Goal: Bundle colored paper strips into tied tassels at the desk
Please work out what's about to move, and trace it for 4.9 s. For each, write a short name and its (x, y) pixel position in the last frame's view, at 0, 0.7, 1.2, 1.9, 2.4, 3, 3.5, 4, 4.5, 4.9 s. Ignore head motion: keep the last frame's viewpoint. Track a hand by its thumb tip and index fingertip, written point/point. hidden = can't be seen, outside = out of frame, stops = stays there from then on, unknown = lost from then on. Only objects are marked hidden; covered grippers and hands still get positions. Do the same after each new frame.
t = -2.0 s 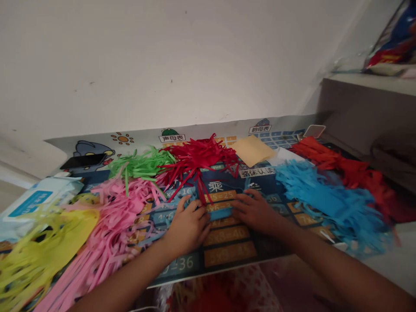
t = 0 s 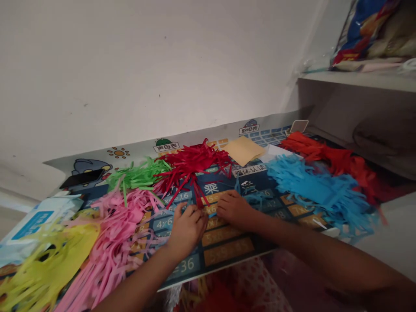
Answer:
blue fringed paper tassel: (213, 214) (215, 213) (227, 260) (226, 298) (212, 271) (222, 281) (218, 281) outside (220, 301) (219, 286)
left hand: (205, 218)/(207, 220) (208, 221)/(213, 219) (215, 285)/(232, 278) outside/(234, 308) (208, 276)/(218, 278) (232, 275)/(234, 286) (229, 269)/(236, 282) (217, 272)/(226, 273) (217, 268)/(221, 273) (221, 273)/(224, 277)
right hand: (219, 212)/(221, 214) (224, 212)/(227, 213) (228, 279)/(231, 287) (232, 298)/(237, 296) (228, 223)/(230, 229) (244, 172)/(245, 173) (247, 167)/(248, 167) (245, 188)/(244, 187) (228, 265)/(227, 258) (234, 272)/(236, 270)

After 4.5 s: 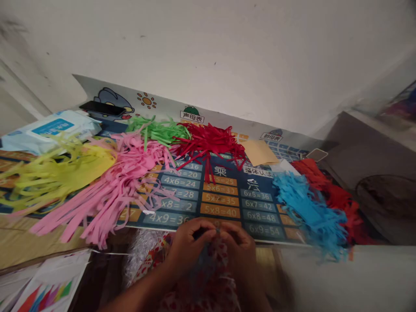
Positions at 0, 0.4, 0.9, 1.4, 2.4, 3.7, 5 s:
blue fringed paper tassel: (207, 253) (209, 243) (210, 244) (211, 252) (215, 278) (207, 276) hidden
left hand: (213, 229)/(215, 234) (215, 234)/(216, 238) (219, 243)/(220, 237) (223, 247)/(222, 247) (225, 267)/(228, 268) (213, 269)/(215, 272) unknown
right hand: (221, 232)/(220, 227) (224, 238)/(225, 238) (227, 239)/(228, 237) (227, 246)/(225, 249) (230, 263)/(229, 267) (241, 278)/(239, 284) outside

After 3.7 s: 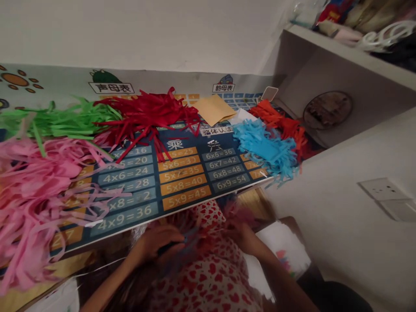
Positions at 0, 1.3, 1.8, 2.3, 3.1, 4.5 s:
blue fringed paper tassel: (182, 251) hidden (195, 245) (191, 246) (197, 251) hidden
thin white tie: hidden (325, 194) (214, 219) (217, 219) (214, 220) hidden
right hand: (222, 231)/(221, 236) (325, 208)/(316, 208) (218, 223)/(212, 231) (226, 225)/(219, 222) (217, 225)/(211, 222) (159, 125)/(162, 121)

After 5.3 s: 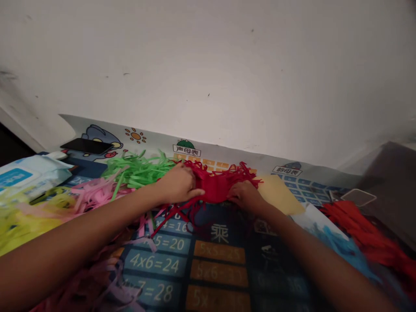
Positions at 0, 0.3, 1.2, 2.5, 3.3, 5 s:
red fringed paper sheet: (214, 186) (222, 188) (226, 187) (178, 103) (236, 281) (201, 294)
left hand: (203, 197)/(191, 195) (213, 202)/(214, 199) (221, 196)/(221, 195) (156, 72)/(162, 81) (207, 265)/(192, 281) outside/(202, 296)

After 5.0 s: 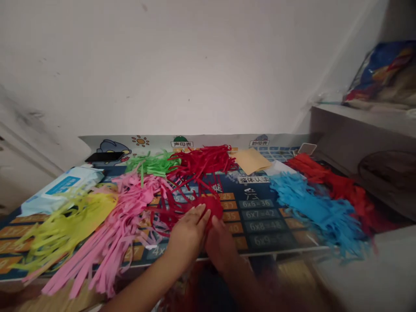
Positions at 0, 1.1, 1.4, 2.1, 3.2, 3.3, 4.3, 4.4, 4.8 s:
red fringed paper sheet: (207, 210) (228, 229) (217, 222) (223, 230) (219, 224) (219, 224) (224, 219) (221, 219) (217, 218)
left hand: (198, 225)/(208, 211) (212, 227)/(219, 226) (184, 225)/(194, 215) (206, 236)/(211, 237) (207, 218)/(203, 222) (207, 218)/(203, 222) (212, 227)/(212, 224) (213, 227)/(211, 224) (204, 222)/(208, 224)

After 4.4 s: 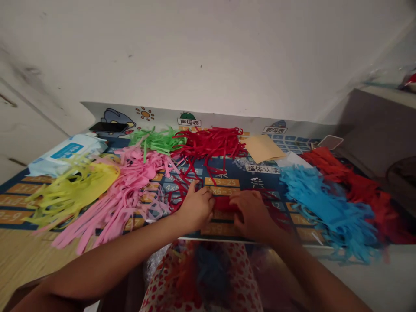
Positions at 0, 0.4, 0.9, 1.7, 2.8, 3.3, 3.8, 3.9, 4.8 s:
red fringed paper sheet: (222, 203) (218, 201) (217, 200) (218, 200) (220, 197) (217, 197) (217, 197) (218, 197) (213, 196)
left hand: (213, 209)/(212, 206) (205, 203)/(209, 205) (205, 200)/(212, 187) (206, 195)/(202, 200) (211, 199)/(211, 199) (204, 193)/(202, 197) (204, 195)/(207, 196) (206, 198)/(211, 199) (208, 196)/(208, 198)
right hand: (235, 210)/(228, 202) (230, 202)/(229, 205) (230, 198)/(234, 204) (231, 198)/(236, 204) (225, 197)/(225, 197) (230, 198)/(232, 202) (230, 199)/(230, 200) (228, 201)/(228, 204) (223, 198)/(222, 200)

